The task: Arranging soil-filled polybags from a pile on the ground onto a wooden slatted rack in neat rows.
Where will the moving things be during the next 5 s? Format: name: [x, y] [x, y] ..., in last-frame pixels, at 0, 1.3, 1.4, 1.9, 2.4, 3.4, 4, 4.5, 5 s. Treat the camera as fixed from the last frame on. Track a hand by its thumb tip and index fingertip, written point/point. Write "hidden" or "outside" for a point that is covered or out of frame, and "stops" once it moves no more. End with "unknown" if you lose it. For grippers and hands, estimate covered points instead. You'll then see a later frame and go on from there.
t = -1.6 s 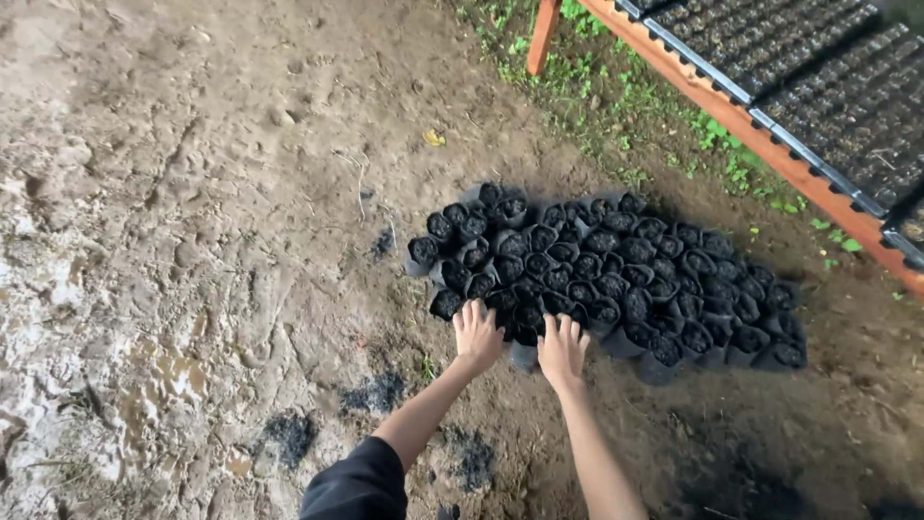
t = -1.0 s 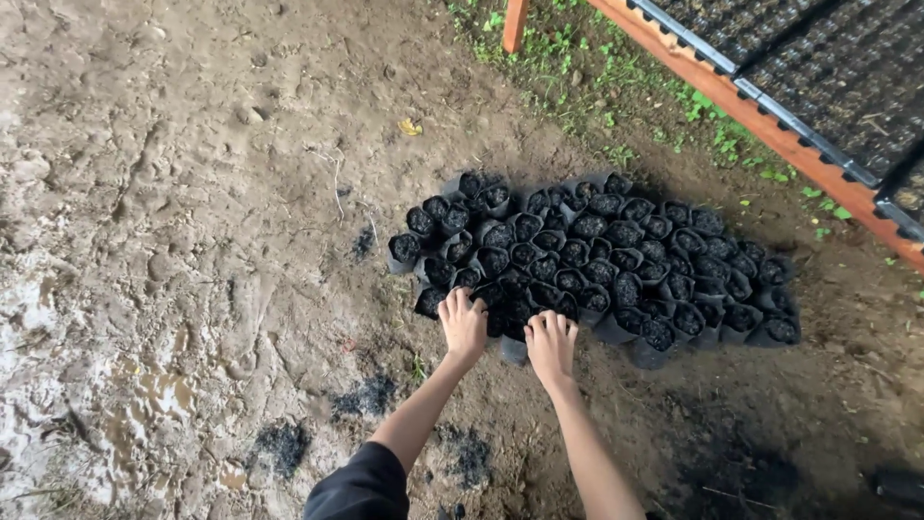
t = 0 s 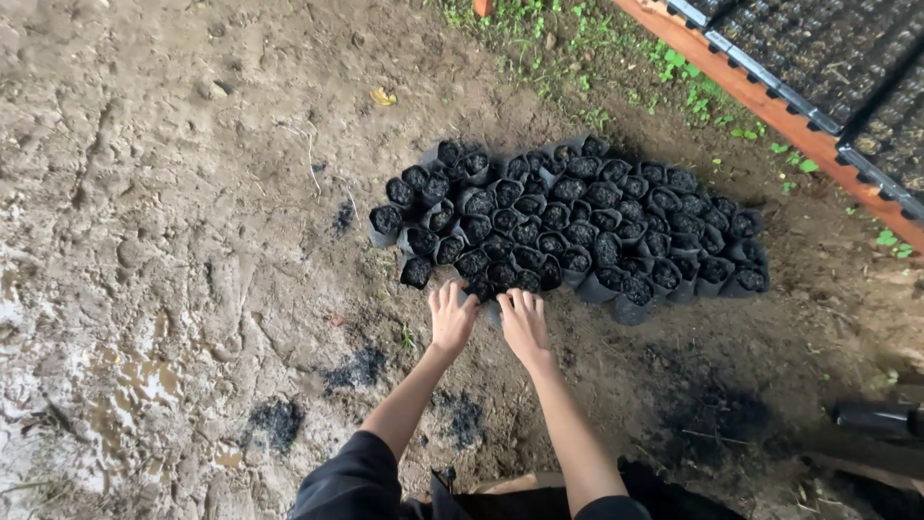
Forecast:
black soil-filled polybag: [478, 295] [493, 313] [500, 308] [528, 276] [592, 242] outside hidden hidden outside
left hand: [476, 310]/[472, 302] [491, 326]/[483, 321] [501, 318]/[491, 314] [543, 282]/[532, 275] [594, 288]/[577, 235] outside outside unknown
right hand: [503, 316]/[503, 303] [485, 337]/[501, 303] [483, 331]/[506, 302] [499, 273]/[552, 251] [557, 261]/[609, 225] outside outside unknown

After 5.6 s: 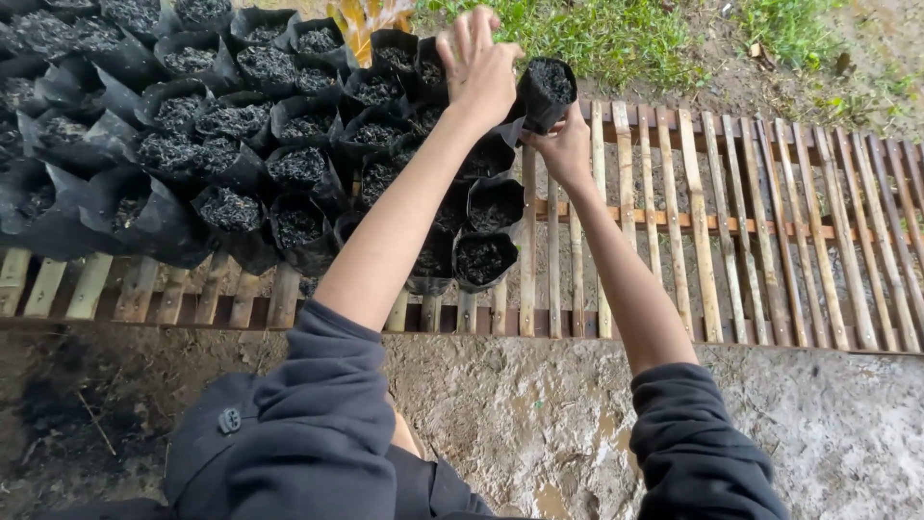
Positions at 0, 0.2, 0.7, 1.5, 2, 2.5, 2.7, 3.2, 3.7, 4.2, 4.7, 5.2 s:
left hand: [505, 77]/[519, 57] [521, 75]/[514, 70] [518, 75]/[515, 68] [518, 65]/[509, 62] [515, 79]/[514, 73] [521, 77]/[516, 66] [496, 92]/[486, 75] [224, 187]/[200, 162] outside outside outside outside
right hand: [516, 134]/[544, 105] [517, 137]/[544, 110] [514, 137]/[545, 104] [520, 135]/[547, 119] [517, 149]/[542, 126] [540, 146]/[604, 71] [550, 118]/[560, 53] [245, 175]/[230, 137] outside outside outside outside

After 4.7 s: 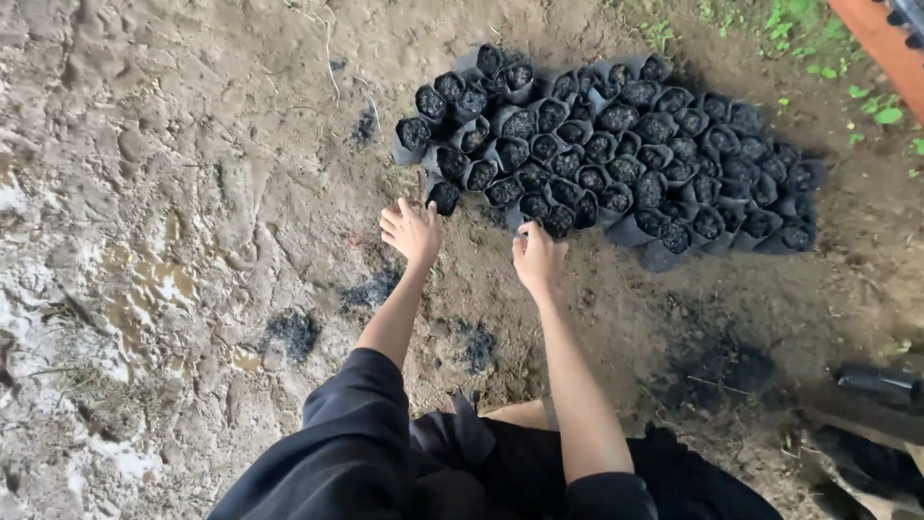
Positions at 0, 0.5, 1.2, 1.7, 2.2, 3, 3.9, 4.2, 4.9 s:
black soil-filled polybag: [442, 198] [444, 200] [467, 217] [552, 206] [832, 309] outside outside outside outside
left hand: [432, 207]/[408, 207] [427, 206]/[422, 207] [461, 224]/[457, 227] [545, 221]/[537, 225] [825, 328]/[817, 297] outside outside outside outside
right hand: [517, 241]/[519, 234] [503, 254]/[505, 251] [463, 261]/[483, 234] [510, 229]/[539, 206] [743, 313]/[778, 296] outside outside outside outside

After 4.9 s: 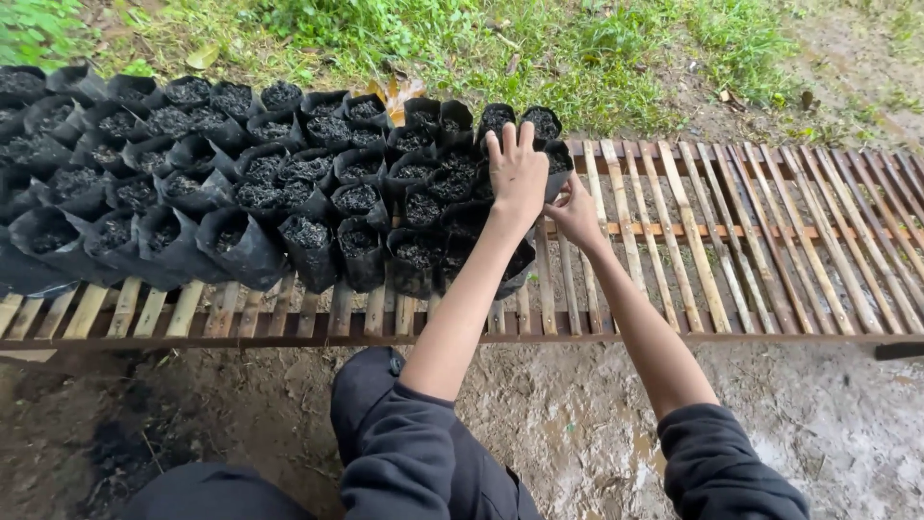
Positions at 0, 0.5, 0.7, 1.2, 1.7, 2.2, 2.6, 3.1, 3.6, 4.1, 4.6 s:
left hand: [533, 169]/[534, 171] [530, 172]/[531, 172] [529, 180]/[535, 176] [537, 188]/[534, 168] [515, 200]/[510, 175] [379, 195]/[369, 176] [137, 302]/[120, 292] outside outside outside outside
right hand: [536, 205]/[550, 172] [533, 204]/[547, 177] [533, 205]/[545, 178] [534, 197]/[547, 174] [540, 214]/[562, 167] [523, 141]/[537, 92] [226, 248]/[198, 227] outside outside outside outside

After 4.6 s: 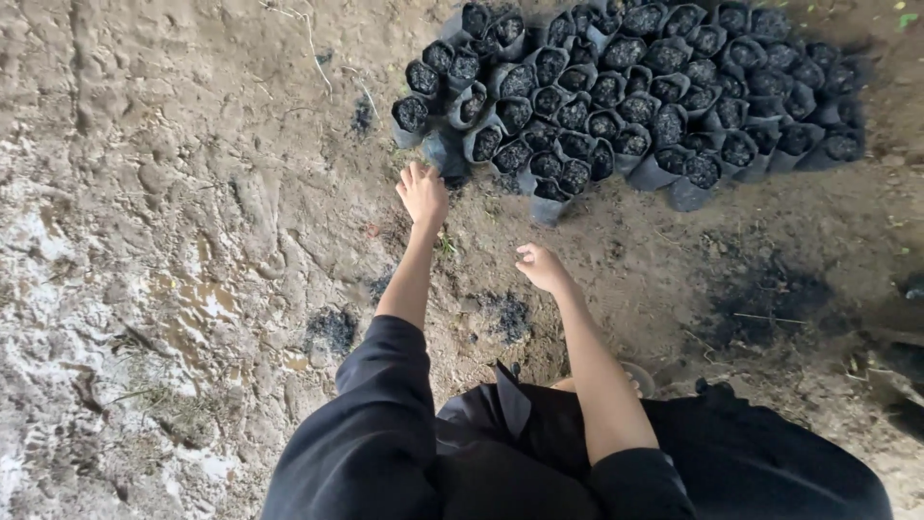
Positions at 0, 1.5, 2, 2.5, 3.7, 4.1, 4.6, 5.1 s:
black soil-filled polybag: [446, 156] [744, 151] outside outside outside outside outside outside
left hand: [439, 183]/[436, 179] [729, 117]/[700, 130] [897, 285]/outside outside outside outside outside outside
right hand: [514, 265]/[515, 250] [680, 175]/[729, 153] [855, 273]/[920, 242] outside outside outside outside outside

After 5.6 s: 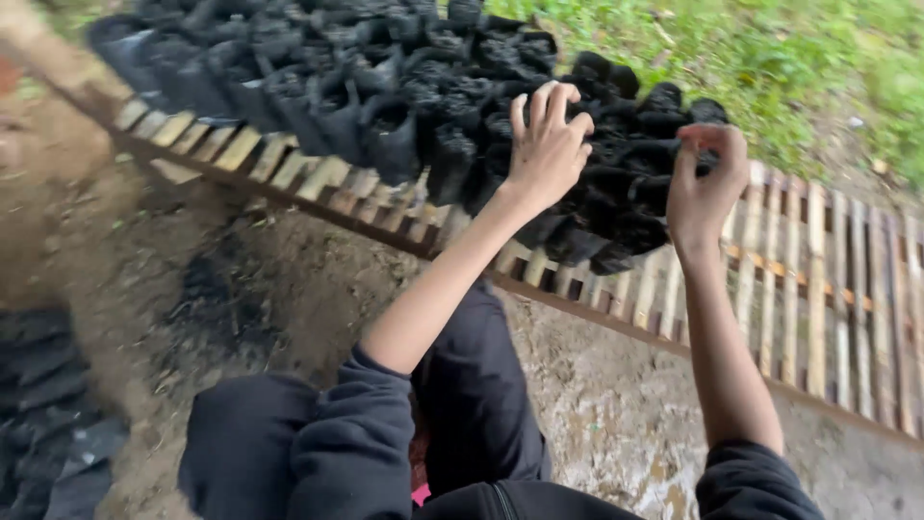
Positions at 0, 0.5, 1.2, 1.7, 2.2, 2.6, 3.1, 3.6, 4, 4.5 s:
left hand: [582, 149]/[578, 138] [347, 192]/[337, 184] outside outside outside outside outside outside outside outside
right hand: [690, 136]/[679, 140] [372, 196]/[360, 187] outside/[13, 519] outside outside outside outside outside outside outside

